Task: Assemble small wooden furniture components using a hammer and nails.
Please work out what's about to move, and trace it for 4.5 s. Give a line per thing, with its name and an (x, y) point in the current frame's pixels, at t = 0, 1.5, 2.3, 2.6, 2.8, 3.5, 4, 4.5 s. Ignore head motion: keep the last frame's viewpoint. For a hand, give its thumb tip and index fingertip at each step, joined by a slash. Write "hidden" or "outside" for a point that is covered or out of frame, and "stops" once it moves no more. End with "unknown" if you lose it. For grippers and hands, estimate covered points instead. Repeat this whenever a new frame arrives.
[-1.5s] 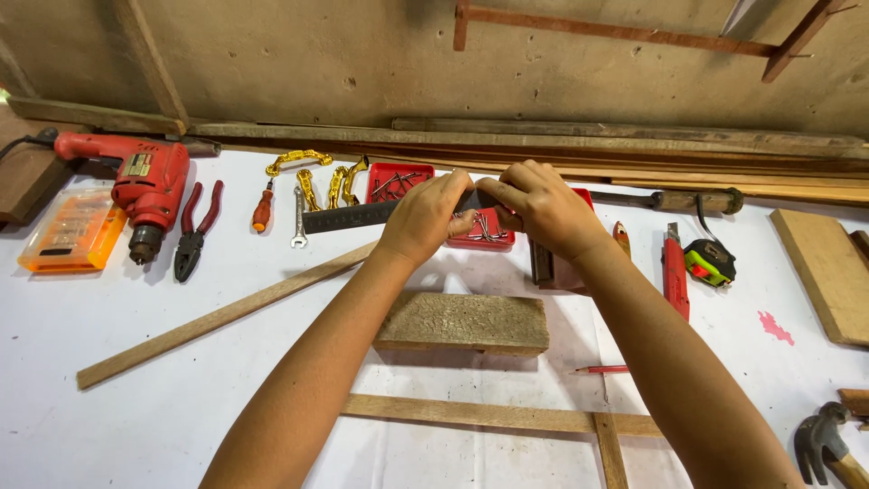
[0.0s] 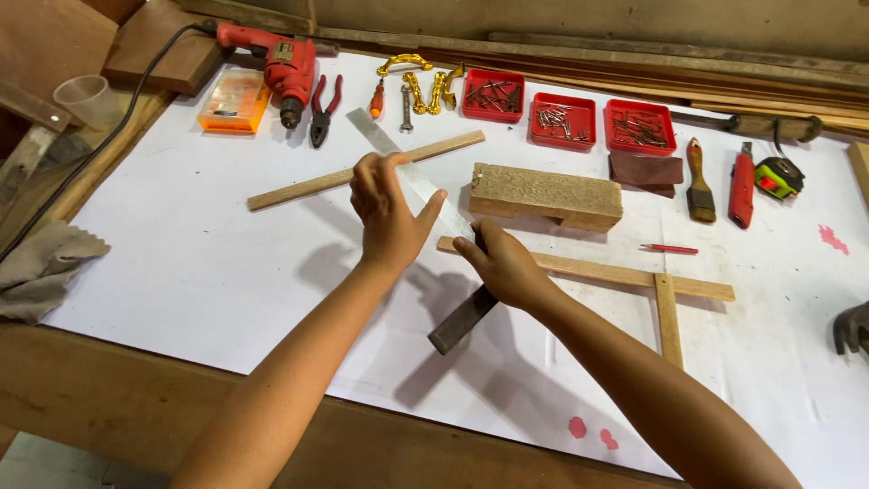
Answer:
steel try square with dark handle: (441, 211) (336, 230) (338, 230) (340, 223) (343, 225) stops
T-shaped wooden strip assembly: (611, 274) (584, 267) (586, 259) (591, 258) (593, 257) stops
left hand: (438, 195)/(403, 155) (432, 262)/(431, 235) (432, 258)/(435, 240) (427, 262)/(440, 222) (416, 251)/(426, 234) (428, 252)/(432, 235) (433, 253)/(437, 238) (426, 252)/(433, 237)
right hand: (456, 241)/(472, 239) (454, 253)/(453, 234) (482, 256)/(465, 206) (478, 256)/(474, 246) (478, 257)/(480, 247) (486, 255)/(484, 246) stops

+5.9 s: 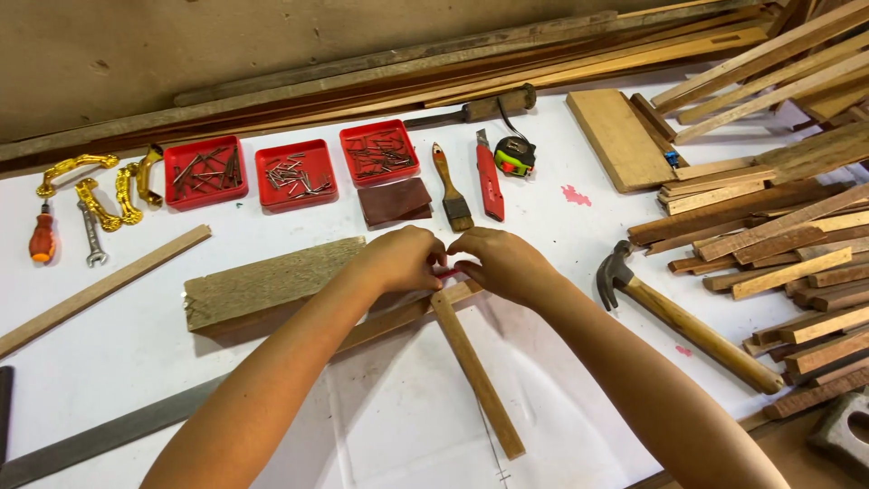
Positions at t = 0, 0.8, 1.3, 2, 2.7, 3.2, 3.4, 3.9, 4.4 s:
steel try square with dark handle: (95, 439) (95, 439) (95, 439) (72, 424) (65, 425) (69, 422) (72, 420) (66, 423) (65, 424)
red pencil: (448, 272) (436, 251) (335, 303) (274, 331) (274, 321) stops
left hand: (436, 288)/(440, 268) (433, 258)/(433, 248) (323, 319)/(318, 309) (265, 381)/(255, 341) (262, 368)/(259, 345) (265, 367)/(261, 349) (267, 368)/(263, 346) (265, 369)/(261, 347) (258, 375)/(258, 346)
right hand: (460, 270)/(453, 255) (441, 260)/(442, 250) (335, 304)/(333, 292) (286, 301)/(285, 316) (275, 311)/(283, 318) (273, 315)/(280, 321) (276, 310)/(279, 317) stops

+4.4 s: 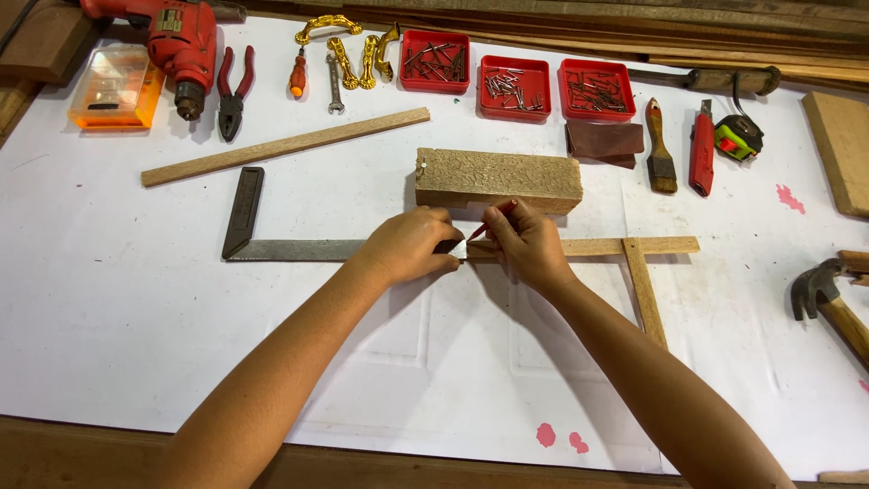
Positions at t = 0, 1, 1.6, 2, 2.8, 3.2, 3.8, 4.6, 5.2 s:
steel try square with dark handle: (322, 250) (393, 281) (430, 324) (431, 320) (440, 305) (440, 306) (455, 310) stops
red pencil: (490, 223) (519, 213) (504, 205) (495, 247) (486, 233) (480, 231) (473, 231) (486, 214) (483, 218)
rough wooden block: (498, 179) (498, 179) (503, 167) stops
left hand: (456, 269)/(456, 245) (489, 209)/(490, 190) (440, 216)/(452, 179) (450, 255)/(459, 216) (442, 249)/(452, 209) (457, 277)/(453, 230) (457, 272)/(450, 236) (459, 271)/(451, 229) (462, 274)/(453, 230)
right hand: (490, 212)/(488, 225) (521, 194)/(498, 210) (502, 210)/(494, 214) (486, 262)/(484, 246) (475, 249)/(470, 227) (475, 239)/(465, 222) (465, 234)/(459, 219) (474, 211)/(475, 226) (473, 219)/(474, 229)

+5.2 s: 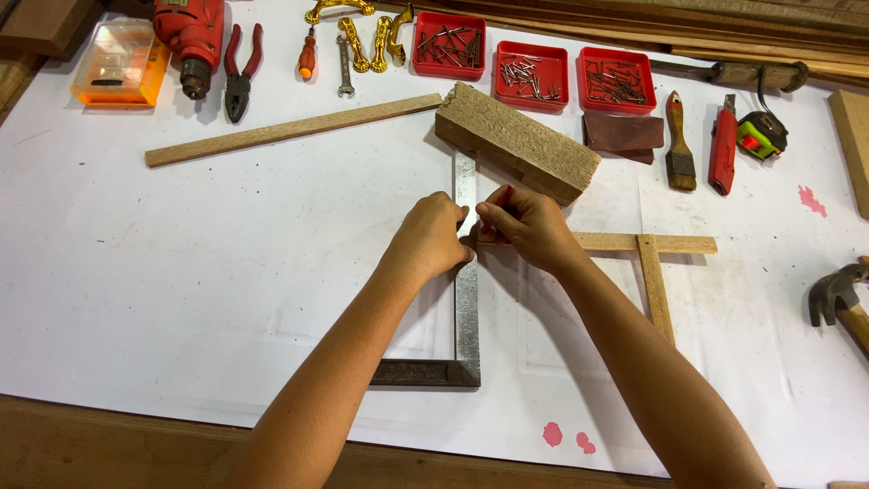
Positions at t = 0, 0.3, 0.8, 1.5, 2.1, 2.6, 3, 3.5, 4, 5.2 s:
steel try square with dark handle: (466, 296) (468, 299) (469, 297) (470, 296) (470, 296) (470, 296) (470, 296) (470, 296) (470, 296) (443, 286)
red pencil: (494, 206) (498, 206) (498, 208) (578, 221) (698, 225) (579, 193) (370, 188) (235, 192) (258, 193) (248, 211)
left hand: (471, 262)/(463, 217) (470, 258)/(464, 225) (473, 260)/(466, 216) (545, 223)/(558, 204) (638, 212)/(635, 218) (522, 186)/(528, 189) (349, 188)/(354, 191) (233, 205)/(240, 206) (282, 218)/(278, 205) (455, 326)/(440, 299)
right hand: (484, 207)/(484, 217) (486, 199)/(486, 209) (488, 205)/(489, 216) (565, 220)/(563, 211) (675, 230)/(666, 215) (566, 198)/(552, 183) (388, 189)/(374, 181) (273, 194)/(259, 190) (305, 199)/(286, 187) (458, 310)/(447, 300)

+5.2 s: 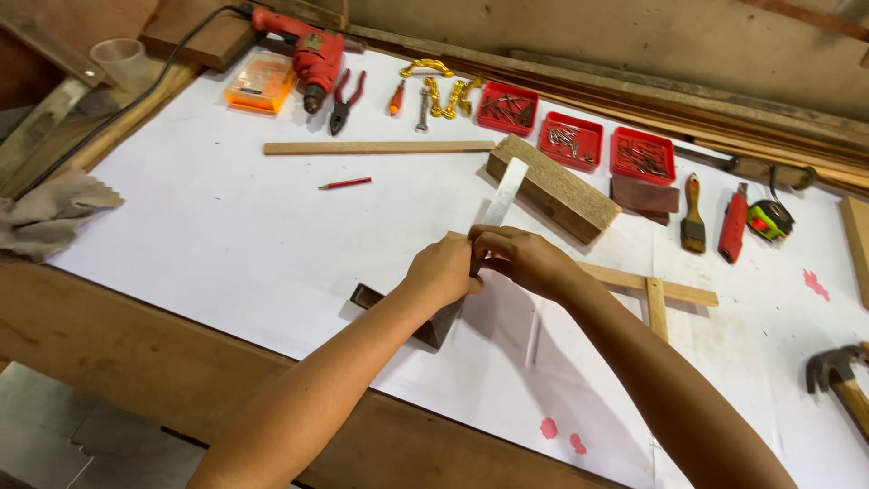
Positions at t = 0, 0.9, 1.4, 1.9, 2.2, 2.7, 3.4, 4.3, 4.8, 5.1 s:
steel try square with dark handle: (472, 265) (269, 192) (271, 195) (236, 199) stops
rough wooden block: (553, 189) (553, 189) (553, 189) (553, 189) (553, 189) (539, 183) (553, 209) (559, 224) stops
T-shaped wooden strip assembly: (604, 274) (604, 274) (604, 274) (604, 274) (604, 274) (604, 274) (604, 274) (580, 273) (624, 276) (646, 258)
left hand: (477, 289)/(469, 268) (265, 214)/(257, 199) (271, 212)/(249, 191) (350, 206)/(338, 184) (444, 216)/(436, 195) (550, 209)/(564, 167) (549, 242)/(556, 192) (550, 274)/(530, 261) (560, 272)/(547, 256) (568, 240)/(569, 225)
right hand: (482, 266)/(475, 255) (274, 189)/(257, 174) (283, 195)/(262, 174) (352, 198)/(345, 178) (447, 211)/(443, 189) (564, 197)/(579, 174) (565, 239)/(580, 199) (550, 278)/(556, 267) (586, 278)/(574, 257) (629, 260)/(621, 239)

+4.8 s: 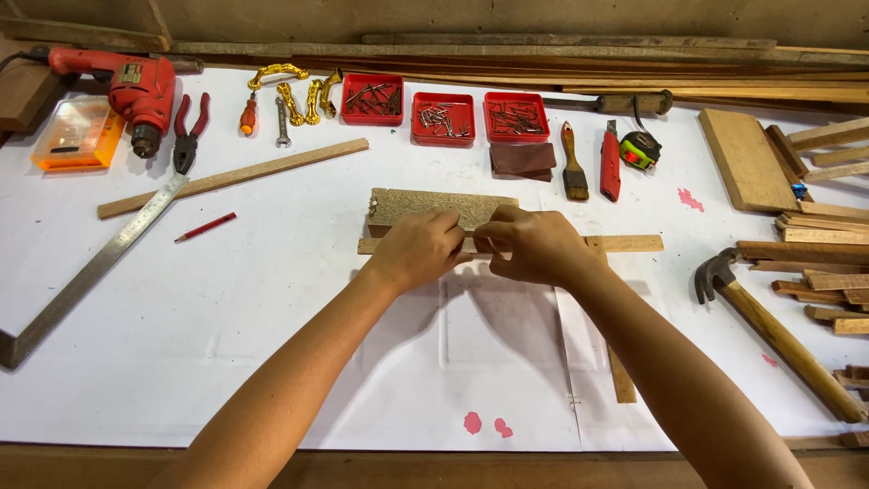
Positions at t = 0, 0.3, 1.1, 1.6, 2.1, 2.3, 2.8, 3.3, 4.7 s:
rough wooden block: (443, 215) (443, 215) (445, 233) (449, 248) stops
T-shaped wooden strip assembly: (530, 244) (547, 220) (567, 235) (576, 237) (575, 242) (570, 236) (552, 208) (545, 194) (531, 199)
left hand: (468, 258)/(451, 246) (468, 224)/(467, 208) (472, 251)/(465, 209) (451, 239)/(451, 232) (452, 245)/(447, 237) (461, 266)/(448, 242) (445, 204)/(443, 197) (441, 204)/(435, 196) (603, 241)/(612, 220)
right hand: (492, 259)/(475, 240) (528, 229)/(516, 211) (470, 264)/(467, 209) (484, 239)/(484, 225) (482, 247)/(476, 227) (478, 264)/(471, 228) (472, 233)/(461, 193) (468, 227)/(461, 185) (622, 247)/(625, 220)

